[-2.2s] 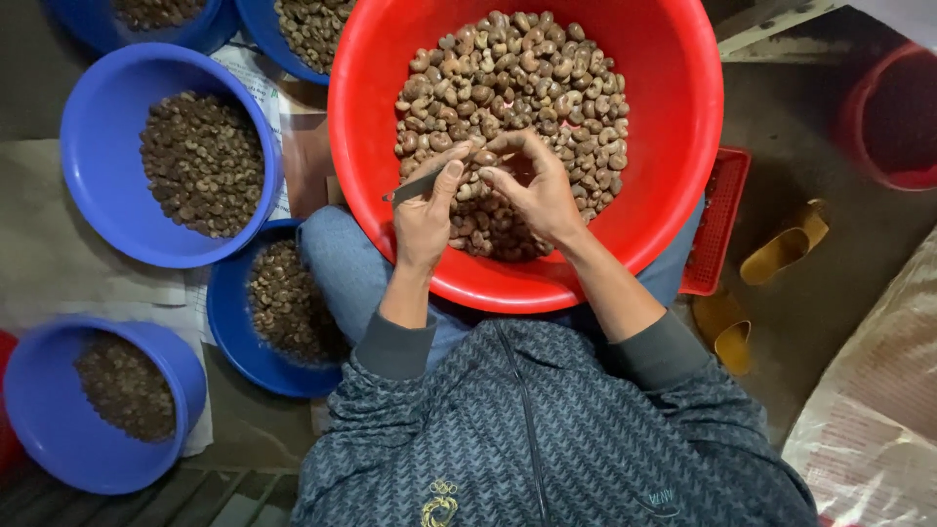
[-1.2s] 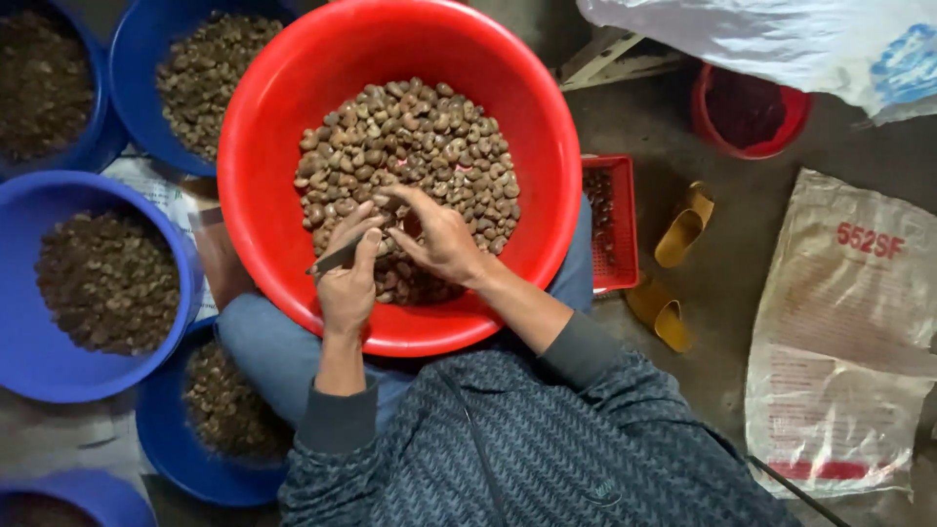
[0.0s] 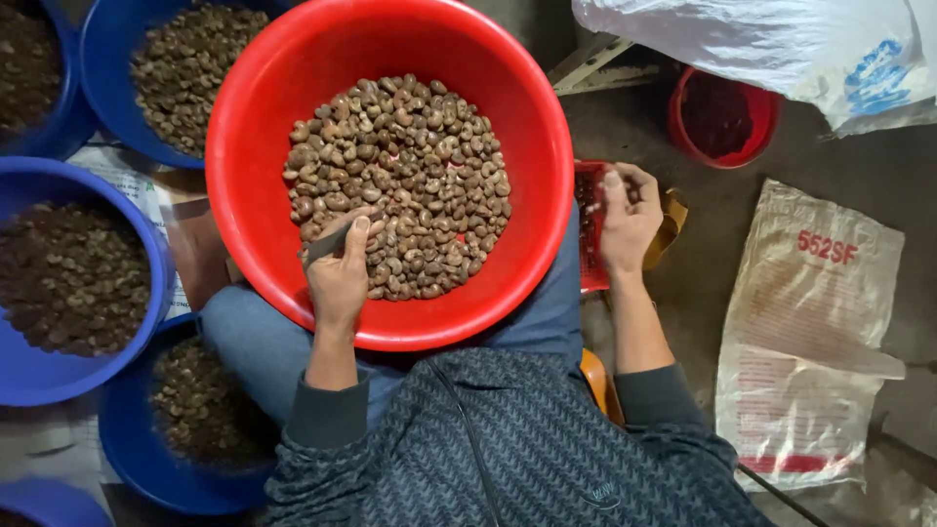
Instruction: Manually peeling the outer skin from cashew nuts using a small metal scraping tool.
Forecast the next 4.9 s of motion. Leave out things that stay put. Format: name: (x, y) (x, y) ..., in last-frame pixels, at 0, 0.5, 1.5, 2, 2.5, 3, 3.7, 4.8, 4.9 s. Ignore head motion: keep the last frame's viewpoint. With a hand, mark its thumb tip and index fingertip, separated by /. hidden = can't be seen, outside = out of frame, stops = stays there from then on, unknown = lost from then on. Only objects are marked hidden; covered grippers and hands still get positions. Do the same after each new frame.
small metal scraping knife: (328, 243) (319, 244) (290, 248) (294, 255) (311, 266) (300, 260) stops
left hand: (359, 221)/(366, 213) (354, 219)/(362, 213) (321, 224)/(328, 212) (324, 230)/(331, 219) (349, 235)/(352, 225) (333, 232)/(339, 224) (327, 228)/(334, 217) (338, 226)/(344, 213) (338, 226)/(345, 213)
right hand: (607, 177)/(611, 171) (603, 215)/(612, 212) (366, 253)/(350, 243) (368, 223)/(362, 213) (365, 207)/(352, 195) (364, 214)/(347, 194) (368, 219)/(350, 200) (370, 224)/(359, 194) (370, 224)/(359, 196)

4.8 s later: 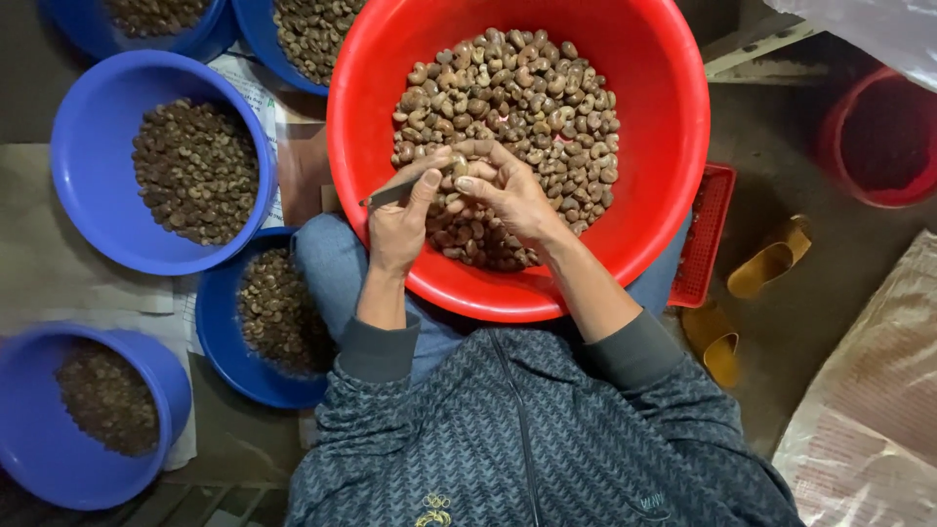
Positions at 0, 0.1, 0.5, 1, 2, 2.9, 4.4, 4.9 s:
pale brown cashew nut: (458, 165) (458, 165) (458, 162) (459, 158) (463, 166) (466, 166) (483, 155) hidden
left hand: (437, 171)/(446, 160) (438, 171)/(447, 160) (442, 172)/(450, 162) (441, 173)/(448, 161) (446, 173)/(455, 160) (450, 171)/(459, 162) (443, 174)/(450, 163) (426, 169)/(428, 152)
right hand: (464, 178)/(461, 146) (465, 179)/(461, 148) (465, 176)/(462, 147) (468, 169)/(461, 142) (459, 177)/(462, 143) (470, 172)/(472, 152) (488, 168)/(491, 138) (735, 198)/(757, 180)

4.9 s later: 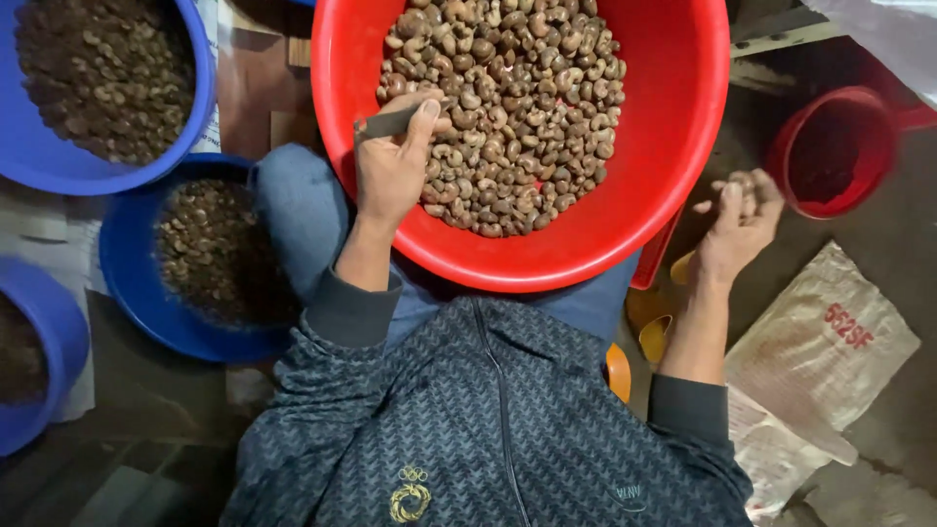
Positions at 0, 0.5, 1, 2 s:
small metal scraping knife: (387, 123) (392, 125) (395, 128) (425, 152)
left hand: (432, 111)/(436, 90) (435, 111)/(438, 90) (432, 117)/(436, 103) (476, 146)/(483, 130)
right hand: (730, 187)/(753, 172) (738, 167)/(762, 147) (459, 144)/(441, 123) (488, 144)/(490, 97)

